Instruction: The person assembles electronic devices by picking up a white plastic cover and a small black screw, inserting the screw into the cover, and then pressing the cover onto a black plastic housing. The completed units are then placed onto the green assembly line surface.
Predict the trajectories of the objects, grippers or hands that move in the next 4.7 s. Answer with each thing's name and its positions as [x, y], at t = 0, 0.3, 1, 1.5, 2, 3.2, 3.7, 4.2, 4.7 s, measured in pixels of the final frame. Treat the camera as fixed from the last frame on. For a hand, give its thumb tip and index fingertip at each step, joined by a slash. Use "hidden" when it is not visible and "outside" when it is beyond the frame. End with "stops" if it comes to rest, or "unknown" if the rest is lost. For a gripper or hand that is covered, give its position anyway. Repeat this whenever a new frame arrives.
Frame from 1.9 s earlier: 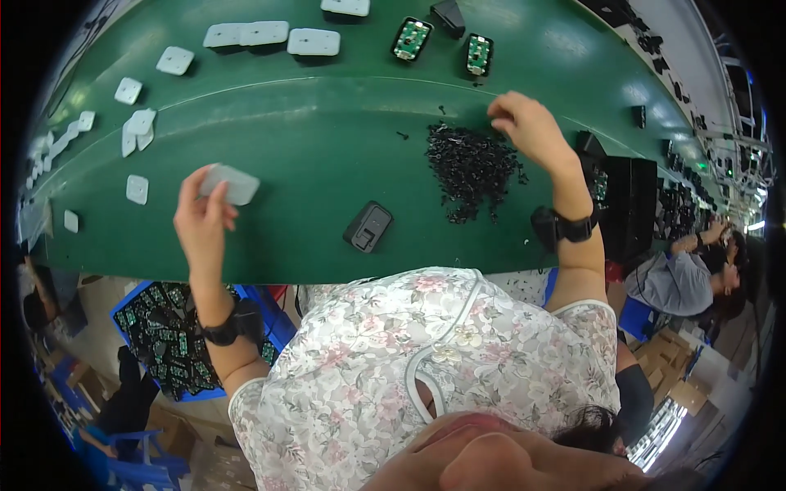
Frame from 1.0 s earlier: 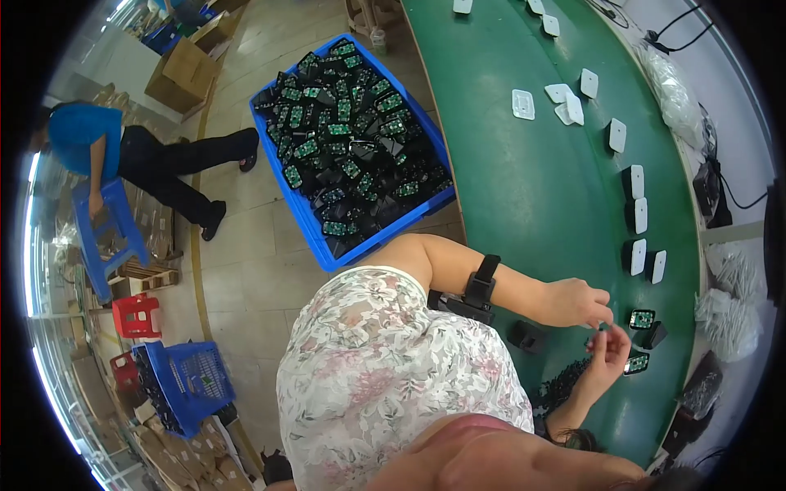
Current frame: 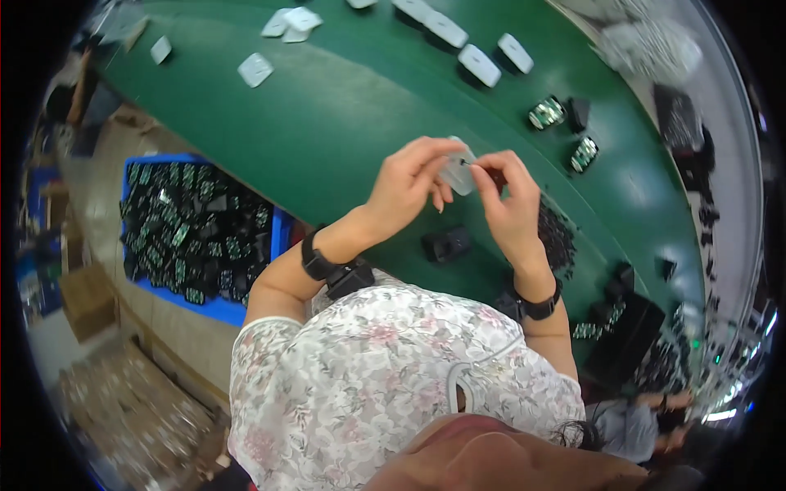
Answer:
white plastic cover: [458, 167] [462, 157] [457, 173] [458, 167] [415, 153] [418, 161] [430, 147] [443, 131] [491, 108]
black housing with circuit board: [547, 114] [547, 114] [547, 114] [547, 114] [533, 108] [423, 148] [420, 152] [448, 127] [499, 96]
small black screw: [465, 162] [461, 166] [451, 175] [445, 162] hidden hidden hidden hidden hidden
left hand: [445, 160]/[457, 151] [447, 163]/[457, 160] [445, 169]/[447, 172] [429, 146]/[436, 148] [415, 125]/[416, 118] [382, 151]/[413, 128] [394, 171]/[413, 139] [429, 139]/[430, 135] [403, 119]/[400, 102]
right hand: [475, 169]/[479, 167] [472, 174]/[479, 174] [468, 175]/[486, 166] [461, 169]/[473, 160] [541, 120]/[542, 93] [440, 157]/[435, 132] [444, 164]/[431, 138] [451, 132]/[450, 103] [495, 106]/[504, 80]

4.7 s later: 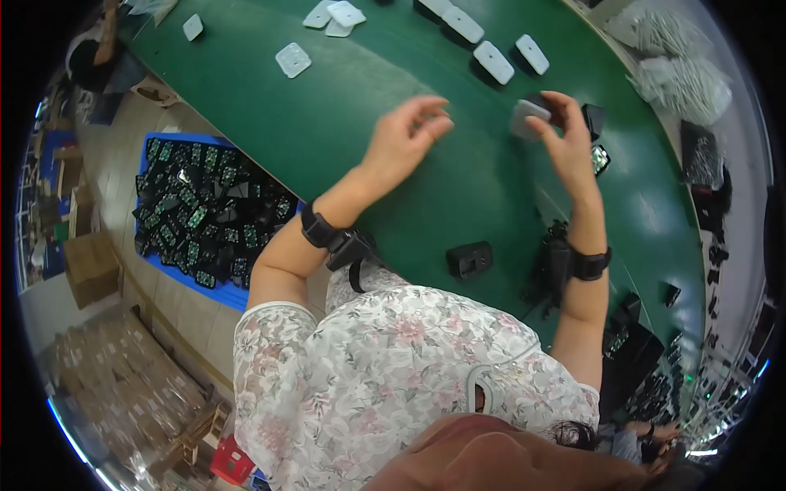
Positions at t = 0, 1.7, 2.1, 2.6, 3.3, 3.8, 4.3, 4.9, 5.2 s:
white plastic cover: [528, 119] [538, 89] stops
white plastic cover: [292, 60] [436, 125] [498, 195] [502, 175] [501, 187] [475, 179] [434, 140] [460, 156] [459, 156]
black housing with circuit board: [593, 120] [593, 120] [593, 120] [593, 120] [593, 120] [593, 120] [580, 98] [528, 191] [496, 162]
small black screw: hidden [526, 200] [508, 183] [496, 178] [493, 188] [466, 169] [431, 135] [464, 157] hidden
left hand: [444, 121]/[441, 104] [402, 117]/[408, 99] [492, 184]/[503, 180] [486, 176]/[490, 172] [489, 183]/[487, 186] [454, 150]/[461, 144] [435, 138]/[423, 105] [432, 162]/[455, 135] [430, 156]/[454, 127]
right hand: [531, 117]/[541, 92] [533, 202]/[535, 194] [520, 188]/[518, 181] [506, 190]/[511, 190] [500, 195]/[516, 182] [526, 184]/[534, 173] [570, 96]/[584, 87] [520, 205]/[533, 179] [491, 180]/[499, 153]

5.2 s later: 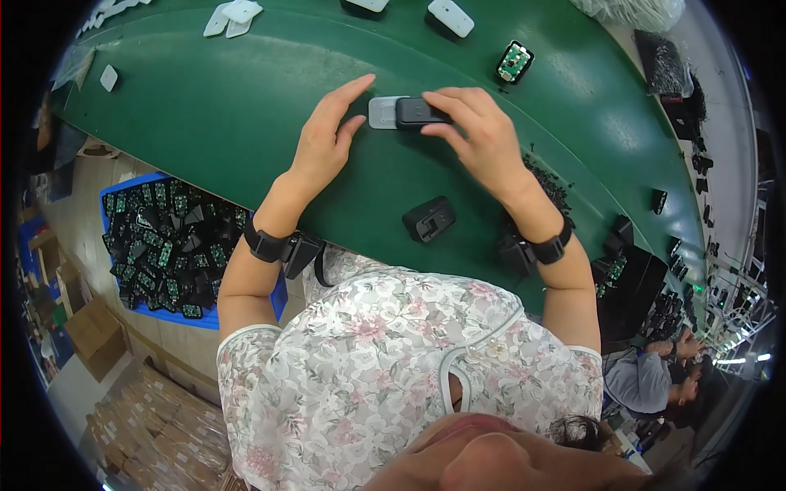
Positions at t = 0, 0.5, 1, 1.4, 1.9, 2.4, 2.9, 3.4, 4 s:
white plastic cover: [391, 113] [410, 102] [441, 87] [563, 91] [562, 71] stops
white plastic cover: [242, 11] [242, 11] [242, 11] [242, 11] [242, 11] [242, 11] [246, 53] [418, 133] [420, 127]
black housing with circuit board: [421, 113] [389, 112] [444, 67] [555, 81] [546, 70] stops
small black screw: hidden hidden hidden [492, 84] [492, 84] [490, 80] [481, 106] [460, 113] [431, 125]
left hand: [360, 121]/[375, 83] [360, 134]/[383, 103] [416, 107]/[413, 94] [427, 107]/[428, 86] [359, 97]/[362, 87] [232, 28]/[227, 23] [248, 46]/[239, 36] [406, 136]/[434, 123] [404, 129]/[423, 116]
right hand: [432, 129]/[433, 98] [403, 128]/[398, 100] [442, 100]/[448, 74] [562, 88]/[556, 73] [516, 90]/[517, 84] [500, 87]/[498, 83] [488, 111]/[492, 107] [433, 139]/[429, 138] [438, 126]/[438, 126]

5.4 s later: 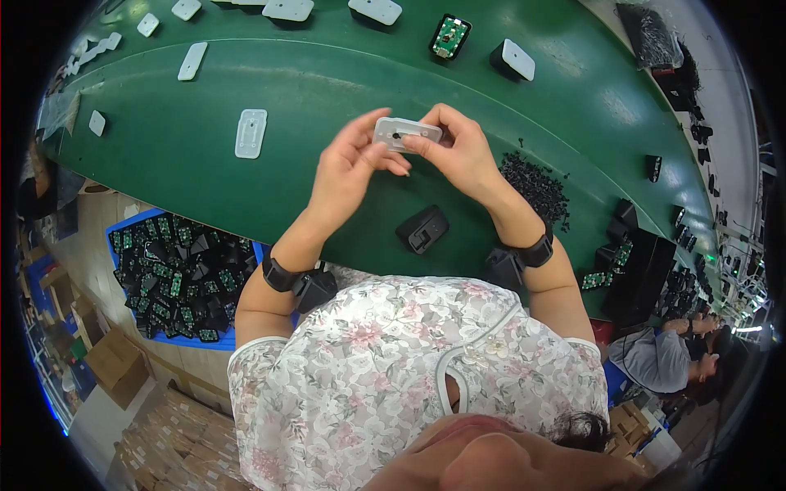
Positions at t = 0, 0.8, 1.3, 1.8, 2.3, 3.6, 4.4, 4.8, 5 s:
white plastic cover: [407, 134] [364, 116] [379, 124] hidden hidden [394, 23] stops
white plastic cover: [250, 133] [250, 133] [250, 133] [250, 133] [250, 133] [247, 140] [420, 147] [430, 141] [428, 142]
black housing with circuit board: [450, 37] [441, 107] [411, 110] [372, 129] [383, 124] [389, 36] stops
small black screw: [397, 135] [358, 112] [383, 122] hidden hidden hidden hidden hidden hidden
small black screw: hidden hidden hidden hidden hidden hidden hidden [458, 146] [425, 143]
left hand: [384, 136]/[390, 126] [376, 130]/[351, 104] [360, 137]/[373, 100] [337, 143]/[365, 114] [363, 148]/[372, 110] [245, 130]/[228, 114] [401, 137]/[413, 129] [414, 141]/[423, 127] [417, 145]/[423, 131]
right hand: [411, 141]/[421, 136] [444, 112]/[456, 85] [434, 120]/[429, 93] [399, 136]/[381, 116] [404, 128]/[387, 105] [541, 86]/[546, 69] [516, 184]/[524, 180] [467, 149]/[465, 144] [436, 141]/[434, 137]

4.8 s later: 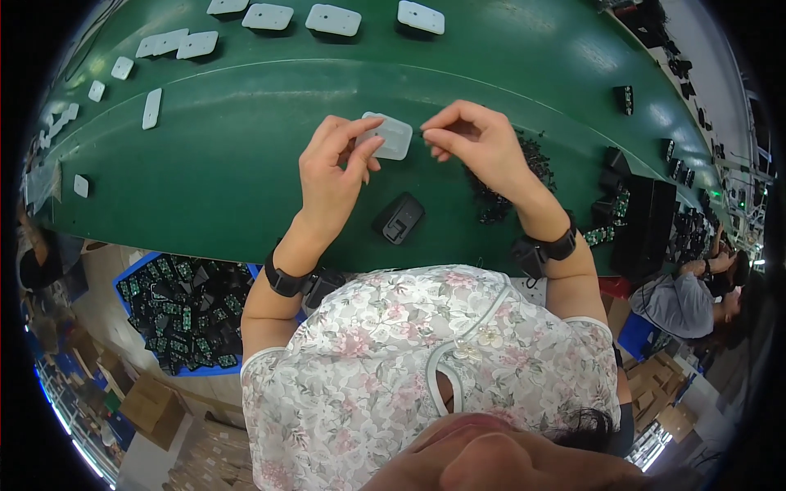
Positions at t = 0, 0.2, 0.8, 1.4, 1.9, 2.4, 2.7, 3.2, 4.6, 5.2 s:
white plastic cover: [386, 136] [383, 139] [367, 126] [363, 123] [361, 140] [369, 141] [327, 138] [321, 134] [315, 151] hidden
small black screw: [422, 131] [384, 137] [375, 137] [364, 133] [359, 148] [356, 145] hidden hidden hidden hidden
left hand: [374, 137]/[380, 120] [376, 141]/[379, 125] [358, 140]/[356, 114] [358, 140]/[359, 137] [353, 150]/[355, 147] [339, 147]/[350, 134] [301, 125]/[302, 118] [318, 111]/[311, 100] [275, 166]/[270, 129] [280, 175]/[305, 139]
right hand: [433, 134]/[430, 128] [395, 134]/[392, 129] [391, 141]/[395, 136] [373, 131]/[378, 132] [374, 145]/[383, 113] [372, 143]/[391, 120] [548, 54]/[565, 33] [602, 63]/[604, 62] [351, 140]/[333, 113] [336, 155]/[317, 133]

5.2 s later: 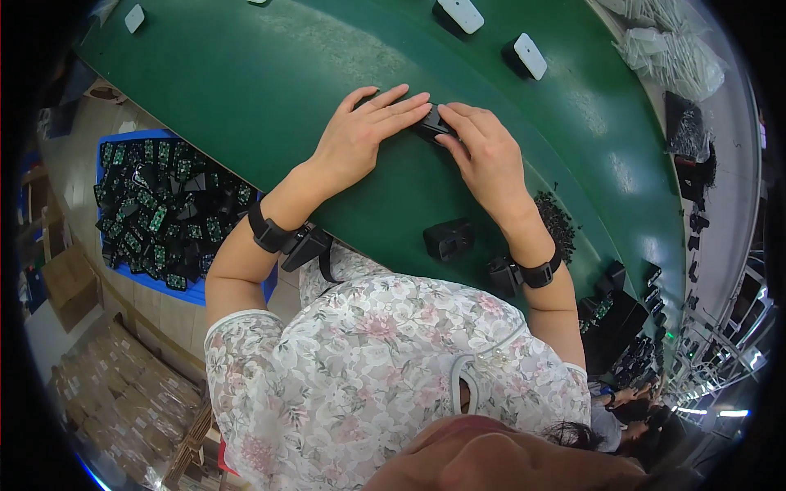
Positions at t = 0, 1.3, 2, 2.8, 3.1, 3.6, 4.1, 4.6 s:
white plastic cover: hidden [483, 124] [608, 138] [619, 137] stops
white plastic cover: outside outside outside [358, 89] [422, 130] [469, 135] [478, 136] [470, 128]
small black screw: hidden hidden [430, 151] [442, 145] [463, 142] [465, 136] [468, 129] [471, 121]
left hand: [379, 123]/[425, 107] [447, 121]/[448, 111] outside [336, 96]/[346, 64] [408, 127]/[424, 107] [457, 143]/[480, 136] [464, 150]/[481, 144] [453, 129]/[457, 122]
right hand: [443, 136]/[444, 109] [484, 119]/[491, 90] [606, 123]/[607, 110] [449, 153]/[465, 145] [466, 139]/[467, 137] [482, 141]/[487, 132] [489, 148]/[483, 148] [484, 138]/[487, 139]

